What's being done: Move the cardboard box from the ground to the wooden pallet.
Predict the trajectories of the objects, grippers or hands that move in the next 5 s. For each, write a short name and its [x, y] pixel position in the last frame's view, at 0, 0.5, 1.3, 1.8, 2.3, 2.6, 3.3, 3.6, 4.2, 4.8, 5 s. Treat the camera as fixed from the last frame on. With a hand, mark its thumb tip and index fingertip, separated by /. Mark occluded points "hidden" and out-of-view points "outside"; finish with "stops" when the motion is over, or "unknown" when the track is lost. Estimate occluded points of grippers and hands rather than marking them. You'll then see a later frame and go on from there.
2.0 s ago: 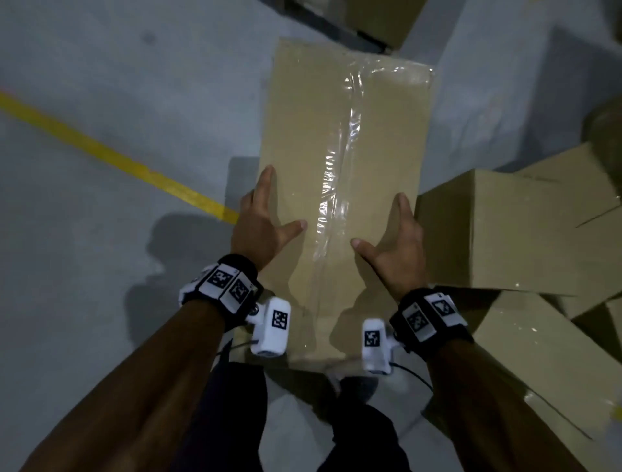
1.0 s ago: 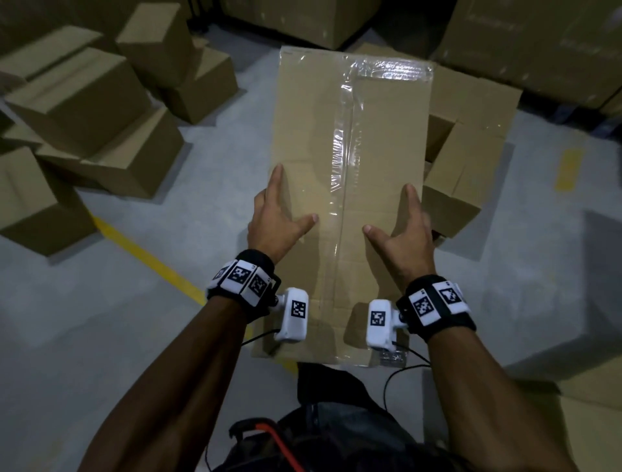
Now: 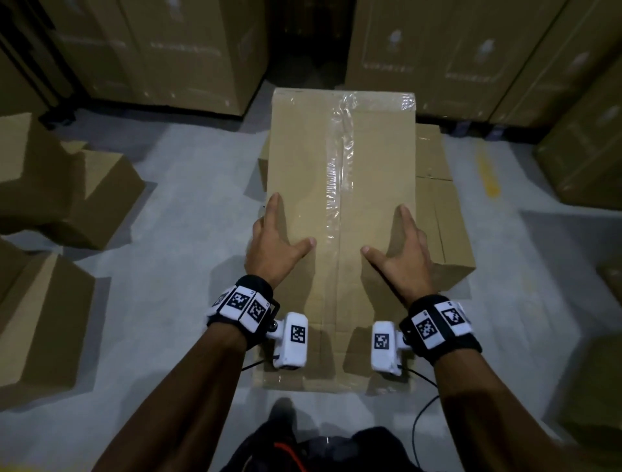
cardboard box with shiny clear tape: [339, 236] [361, 213] [381, 201] [373, 219] [373, 220] [373, 220] [379, 223] [381, 223] [383, 227] [382, 244] [382, 247]
left hand: [314, 236]/[273, 191] [339, 207]/[312, 171] [368, 201]/[347, 183] [362, 221]/[347, 203] [362, 226]/[347, 208] [363, 227]/[348, 210] [367, 231]/[356, 214] [367, 244]/[359, 232] [372, 276]/[367, 256] [379, 274]/[370, 254] [379, 274]/[370, 254]
right hand: [366, 246]/[407, 203] [382, 219]/[419, 188] [396, 204]/[414, 189] [384, 225]/[401, 215] [385, 228]/[400, 215] [385, 229]/[400, 216] [398, 242]/[405, 237] [402, 256]/[406, 244] [397, 283]/[405, 259] [393, 275]/[403, 256] [393, 274]/[403, 256]

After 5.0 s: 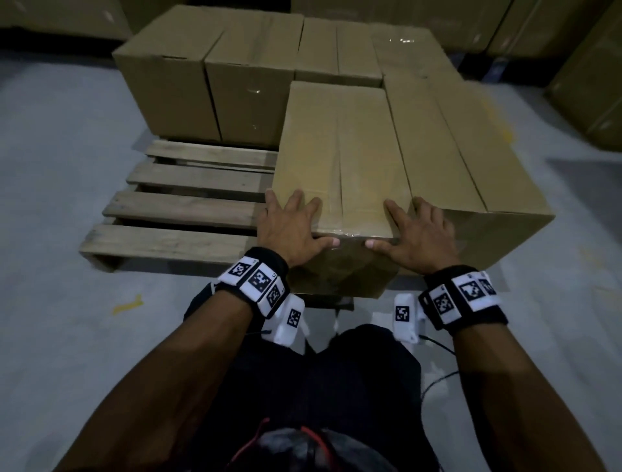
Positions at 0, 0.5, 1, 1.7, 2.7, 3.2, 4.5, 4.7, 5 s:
cardboard box with shiny clear tape: [340, 177] [340, 172] [339, 165] [338, 160] [339, 159] [340, 159] [336, 138] stops
left hand: [337, 241]/[315, 201] [339, 231]/[315, 192] [338, 217]/[316, 181] [338, 209]/[316, 173] [336, 210]/[316, 171] [325, 219]/[320, 171] [329, 211]/[318, 187] [347, 84]/[329, 77] unknown
right hand: [369, 240]/[389, 200] [369, 230]/[390, 195] [368, 217]/[387, 184] [367, 207]/[386, 178] [366, 209]/[386, 176] [370, 219]/[386, 177] [424, 245]/[428, 239] [564, 168]/[545, 173] unknown

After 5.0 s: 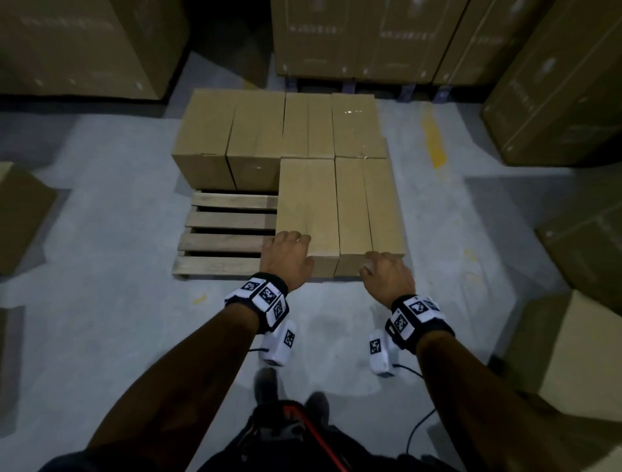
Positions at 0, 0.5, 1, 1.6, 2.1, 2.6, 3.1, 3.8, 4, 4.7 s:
left hand: [309, 257]/[305, 241] [334, 247]/[326, 230] [370, 177]/[365, 166] [433, 151]/[422, 146] [454, 124]/[441, 117] [397, 98]/[381, 102] [365, 105]/[352, 117] [345, 122]/[328, 125] stops
right hand: [365, 268]/[369, 261] [381, 264]/[384, 251] [404, 188]/[409, 182] [465, 158]/[465, 150] [486, 121]/[482, 114] [423, 77]/[417, 73] [370, 72]/[366, 70] [348, 103]/[344, 96] stops

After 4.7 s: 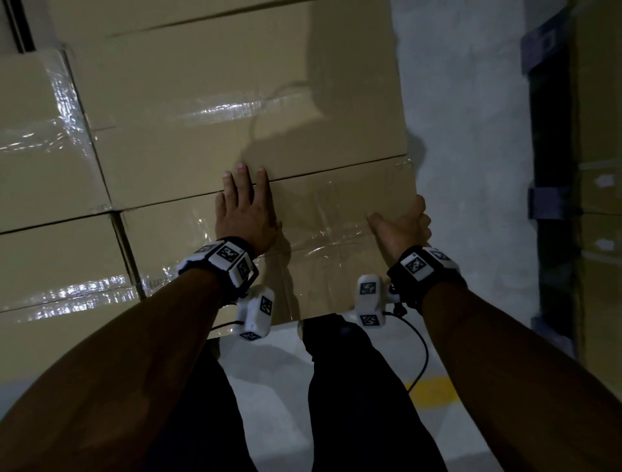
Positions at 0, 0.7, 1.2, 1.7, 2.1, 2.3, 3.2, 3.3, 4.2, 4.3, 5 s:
left hand: [279, 218]/[256, 168] [133, 313]/[122, 273] outside outside outside outside outside outside outside outside outside
right hand: [371, 214]/[419, 198] [268, 295]/[303, 248] [8, 413]/[60, 322] outside outside outside outside outside outside outside outside

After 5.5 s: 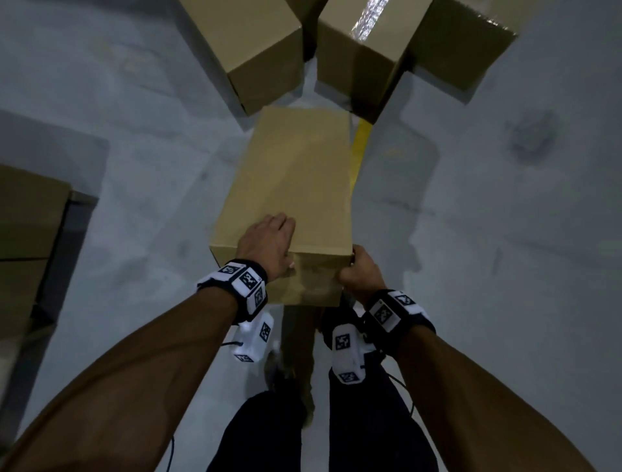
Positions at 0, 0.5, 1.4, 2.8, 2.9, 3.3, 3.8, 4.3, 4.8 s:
long cardboard box with taped seam: [290, 200] [279, 262] [289, 240] [378, 247] [378, 246] [382, 238] [345, 206] [57, 184] hidden
left hand: [293, 261]/[290, 219] [259, 312]/[249, 292] [253, 283]/[241, 262] [359, 263]/[339, 230] [358, 263]/[338, 230] [359, 253]/[334, 215] [288, 235]/[223, 139] outside unknown
right hand: [333, 272]/[342, 251] [315, 315]/[331, 292] [306, 267]/[337, 249] [396, 276]/[429, 252] [394, 274]/[430, 250] [401, 270]/[440, 241] [377, 290]/[487, 215] [195, 344]/[325, 90] unknown

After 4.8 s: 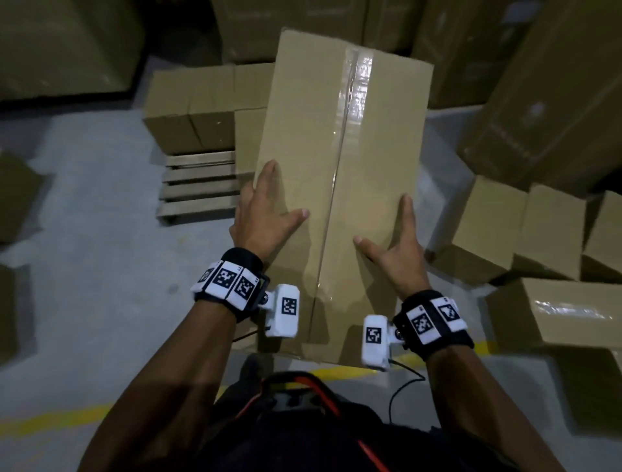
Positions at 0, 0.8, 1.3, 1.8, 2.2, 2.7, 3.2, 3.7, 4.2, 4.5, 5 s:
long cardboard box with taped seam: [335, 200] [108, 173] [116, 130] [132, 95] [137, 92] [161, 113] [194, 140] [204, 140] [210, 145] stops
left hand: [305, 209]/[268, 161] [84, 184]/[36, 153] [95, 139]/[55, 114] [116, 97]/[83, 79] [125, 93]/[105, 78] [150, 114]/[141, 104] [184, 144]/[174, 135] [195, 150]/[184, 139] [200, 157]/[191, 146] [198, 161]/[192, 150] [198, 181]/[197, 169]
right hand: [357, 236]/[408, 193] [135, 194]/[175, 144] [140, 146]/[170, 106] [148, 97]/[172, 67] [147, 91]/[174, 72] [168, 111]/[194, 100] [202, 141]/[220, 129] [213, 147]/[228, 133] [220, 158]/[227, 146] [220, 160]/[225, 150] [228, 183]/[236, 168]

